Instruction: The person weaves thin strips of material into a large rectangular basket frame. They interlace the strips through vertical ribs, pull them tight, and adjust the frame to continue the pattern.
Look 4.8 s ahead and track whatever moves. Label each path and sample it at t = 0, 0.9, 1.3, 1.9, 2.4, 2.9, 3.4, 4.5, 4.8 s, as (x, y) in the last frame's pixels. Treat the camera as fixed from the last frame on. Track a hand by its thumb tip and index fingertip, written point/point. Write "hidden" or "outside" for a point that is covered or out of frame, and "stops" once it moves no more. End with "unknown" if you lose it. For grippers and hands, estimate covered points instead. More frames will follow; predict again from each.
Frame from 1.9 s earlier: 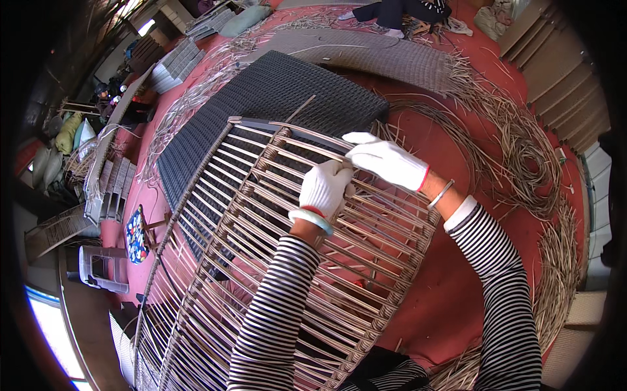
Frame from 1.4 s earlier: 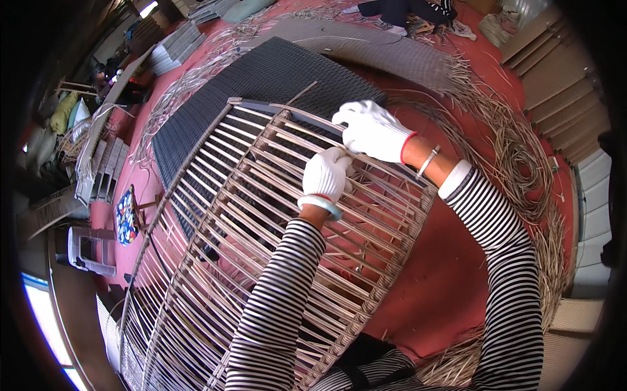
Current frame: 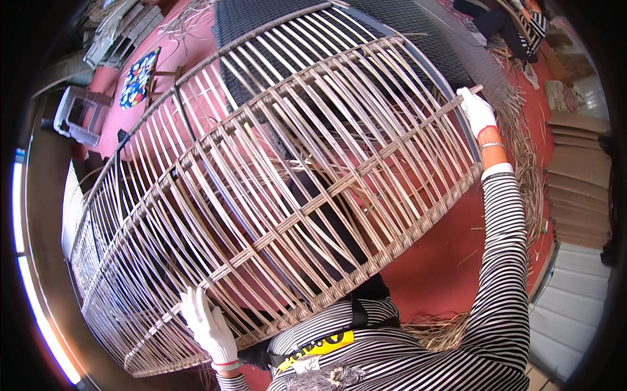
large woven basket frame: (240, 161) (204, 215) (262, 142) (248, 147) (261, 142) (275, 137) (257, 131) (268, 130) (267, 138)
thin tan weaving strip: (289, 220) (253, 249) (324, 189) (306, 200) (314, 193) (325, 179) (256, 133) (245, 125) (245, 129)
left hand: (212, 312)/(198, 290) (222, 306)/(205, 287) (207, 299)/(200, 289) (188, 296)/(179, 283) (189, 286)/(182, 274) (189, 293)/(181, 280) (137, 227)/(132, 219) (128, 236)/(131, 227) (132, 230)/(133, 222)
right hand: (461, 87)/(455, 88) (475, 82)/(468, 80) (457, 84)/(452, 85) (460, 80)/(452, 87) (455, 82)/(455, 80) (443, 75)/(444, 85) (414, 49)/(421, 64) (403, 30)/(397, 41) (404, 27)/(394, 31)

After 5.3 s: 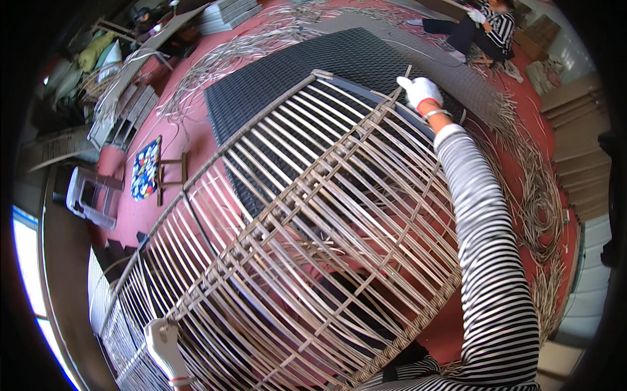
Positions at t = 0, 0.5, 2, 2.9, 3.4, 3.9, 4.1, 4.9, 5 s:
large woven basket frame: (265, 254) (256, 277) (244, 267) (259, 262) (262, 260) (268, 254) (266, 255) (276, 248) (275, 248)
thin tan weaving strip: (245, 249) (253, 239) (240, 246) (249, 243) (247, 240) (255, 235) (247, 239) (252, 231) (248, 233)
left hand: (168, 324)/(166, 324) (259, 257)/(238, 224) (258, 228)/(255, 222) (270, 222)/(259, 221) (284, 193)/(276, 180) (296, 183)/(293, 184) (291, 182)/(292, 179) (321, 154)/(317, 157) (318, 154)/(313, 155)
right hand: (395, 77)/(414, 88) (305, 192)/(284, 181) (277, 206)/(277, 204) (284, 207)/(292, 201) (326, 160)/(320, 152) (325, 160)/(326, 157) (323, 157)/(320, 154) (347, 132)/(339, 133) (352, 135)/(340, 131)

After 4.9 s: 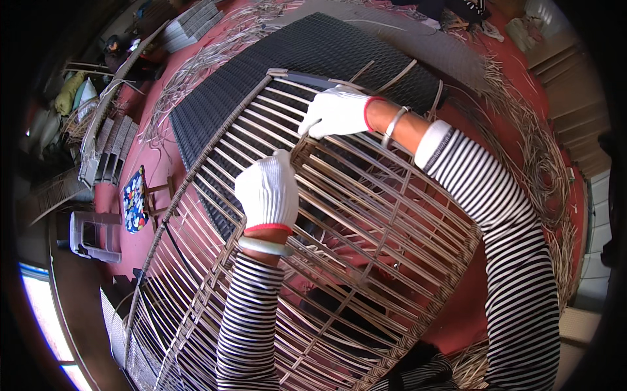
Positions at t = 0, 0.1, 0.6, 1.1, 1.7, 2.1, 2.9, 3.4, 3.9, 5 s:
large woven basket frame: (255, 269) (255, 268) (260, 254) (260, 250) (256, 257) (235, 301) (201, 352) (192, 372) (194, 363) (192, 363)
thin tan weaving strip: (228, 256) (224, 259) (227, 254) (231, 251) (235, 253) (222, 285) (187, 342) (193, 349) (180, 355) (174, 363)
left hand: (283, 163)/(280, 167) (279, 163)/(277, 165) (309, 140)/(309, 131) (307, 142)/(306, 134) (299, 154)/(296, 148) (312, 149)/(307, 153) (188, 373)/(177, 371) outside (170, 387)/(171, 388) (171, 376)/(167, 374)
right hand: (309, 132)/(302, 133) (315, 133)/(302, 131) (367, 72)/(364, 80) (350, 64)/(349, 73) (336, 109)/(325, 106) (348, 101)/(335, 97) (220, 290)/(202, 283) (176, 334)/(165, 323) (180, 352)/(167, 346) (173, 359)/(171, 356)

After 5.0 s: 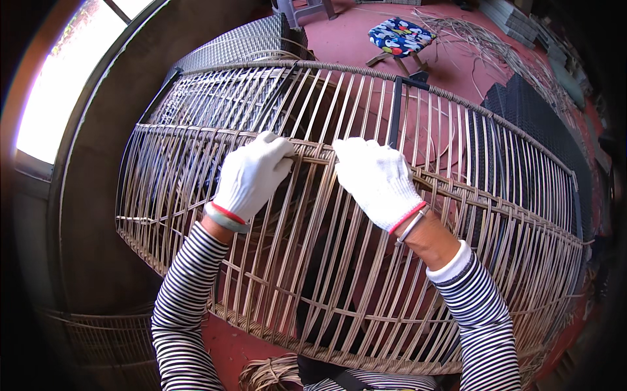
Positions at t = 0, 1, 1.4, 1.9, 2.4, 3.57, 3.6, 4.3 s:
large woven basket frame: (362, 195) (400, 208) (395, 203) (421, 216) (426, 213) (467, 222) (466, 222) (472, 222)
thin tan weaving strip: (331, 163) (409, 181) (401, 178) (439, 188) (461, 192) (476, 202) stops
left hand: (287, 159)/(287, 152) (378, 178)/(385, 168) (367, 170)/(372, 163) (414, 172)/(412, 161) (454, 191)/(455, 188) (499, 207)/(498, 203) (500, 206)/(498, 204) (511, 210)/(513, 204)
right hand: (344, 161)/(347, 156) (437, 190)/(438, 171) (429, 182)/(434, 179) (498, 196)/(501, 184) (488, 204)/(492, 194) (510, 216)/(515, 213) (510, 216)/(514, 212) (531, 221)/(533, 219)

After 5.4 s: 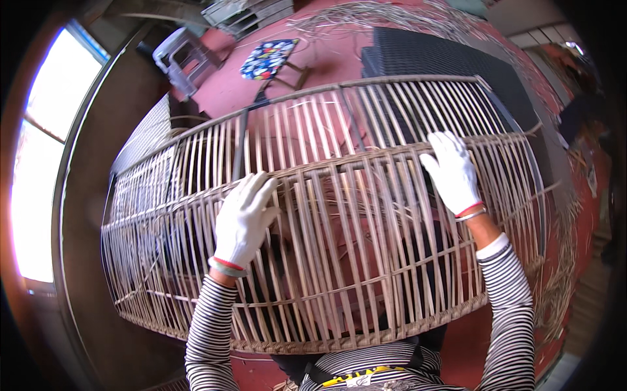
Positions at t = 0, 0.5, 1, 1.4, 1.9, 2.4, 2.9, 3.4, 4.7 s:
large woven basket frame: (289, 205) (265, 211) (249, 216) (245, 213) (249, 216) (267, 214) (311, 189) (396, 201) (427, 220)
thin tan weaving strip: (289, 177) (291, 172) (287, 169) (296, 172) (300, 170) (296, 168) (321, 124) stops
thin tan weaving strip: (313, 294) (313, 294) (313, 294) (313, 294) (313, 294) (313, 294) (328, 258) (349, 233) (374, 256)
left hand: (271, 210)/(271, 184) (271, 201)/(263, 173) (161, 225)/(157, 221) (166, 229)/(165, 233) (165, 215)/(163, 209) (157, 213)/(159, 208) (179, 278)/(173, 263) (181, 285)/(182, 278) (181, 306)/(176, 295)
right hand: (424, 156)/(431, 136) (437, 147)/(432, 129) (348, 135)/(337, 121) (186, 205)/(192, 197) (192, 194)/(198, 193) (190, 196)/(195, 199) (449, 190)/(449, 173) (543, 178)/(544, 186) (544, 240)/(538, 238)

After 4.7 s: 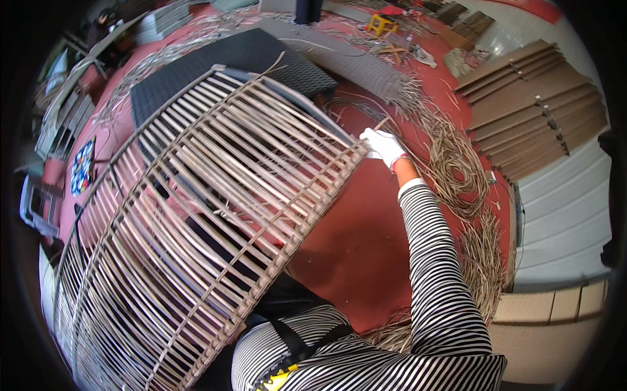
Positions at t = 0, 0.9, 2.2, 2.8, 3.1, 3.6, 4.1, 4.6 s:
large woven basket frame: (181, 210) (187, 197) (131, 242) (139, 238) (144, 224) (158, 200) (169, 195) (181, 178)
thin tan weaving strip: (230, 264) (232, 265) (209, 295) (211, 289) (232, 248) (233, 241) (228, 260) (224, 248)
left hand: (130, 390)/(123, 385) (179, 372)/(177, 366) (215, 310)/(185, 292) (218, 295)/(208, 284) (240, 266)/(219, 242) (242, 255)/(227, 236) (271, 205)/(266, 185) (286, 193)/(277, 162)
right hand: (366, 130)/(361, 133) (364, 131)/(359, 138) (239, 258)/(217, 222) (220, 283)/(203, 275) (250, 234)/(235, 216) (254, 227)/(238, 211) (284, 181)/(273, 173) (320, 90)/(336, 90)

